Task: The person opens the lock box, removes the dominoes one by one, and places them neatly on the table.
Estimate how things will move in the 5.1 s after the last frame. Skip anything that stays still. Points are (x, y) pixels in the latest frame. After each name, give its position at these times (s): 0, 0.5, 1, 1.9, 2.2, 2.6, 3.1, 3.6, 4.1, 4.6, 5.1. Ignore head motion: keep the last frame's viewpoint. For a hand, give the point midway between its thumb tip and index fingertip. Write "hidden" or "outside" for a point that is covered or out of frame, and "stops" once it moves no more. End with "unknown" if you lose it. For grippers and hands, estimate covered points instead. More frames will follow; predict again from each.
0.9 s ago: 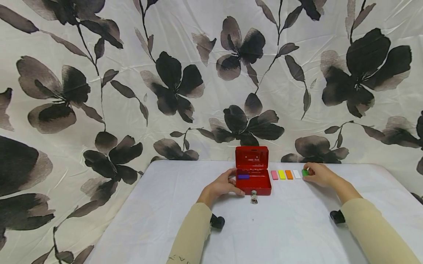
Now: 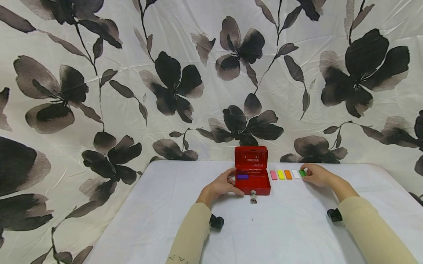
right hand: (293, 174) (294, 174) (296, 173) (293, 175) (284, 177) (269, 179) (254, 179) (245, 179) (241, 181) (238, 181) (236, 181)

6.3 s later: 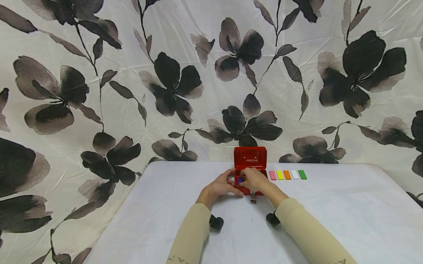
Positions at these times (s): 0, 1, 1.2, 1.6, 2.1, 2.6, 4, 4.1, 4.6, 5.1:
purple domino: (241, 180) (249, 177) (253, 177) (262, 176) (274, 175) (291, 174) (313, 172) (312, 172) stops
right hand: (232, 181) (240, 178) (243, 178) (253, 177) (265, 178) (280, 176) (304, 174) stops

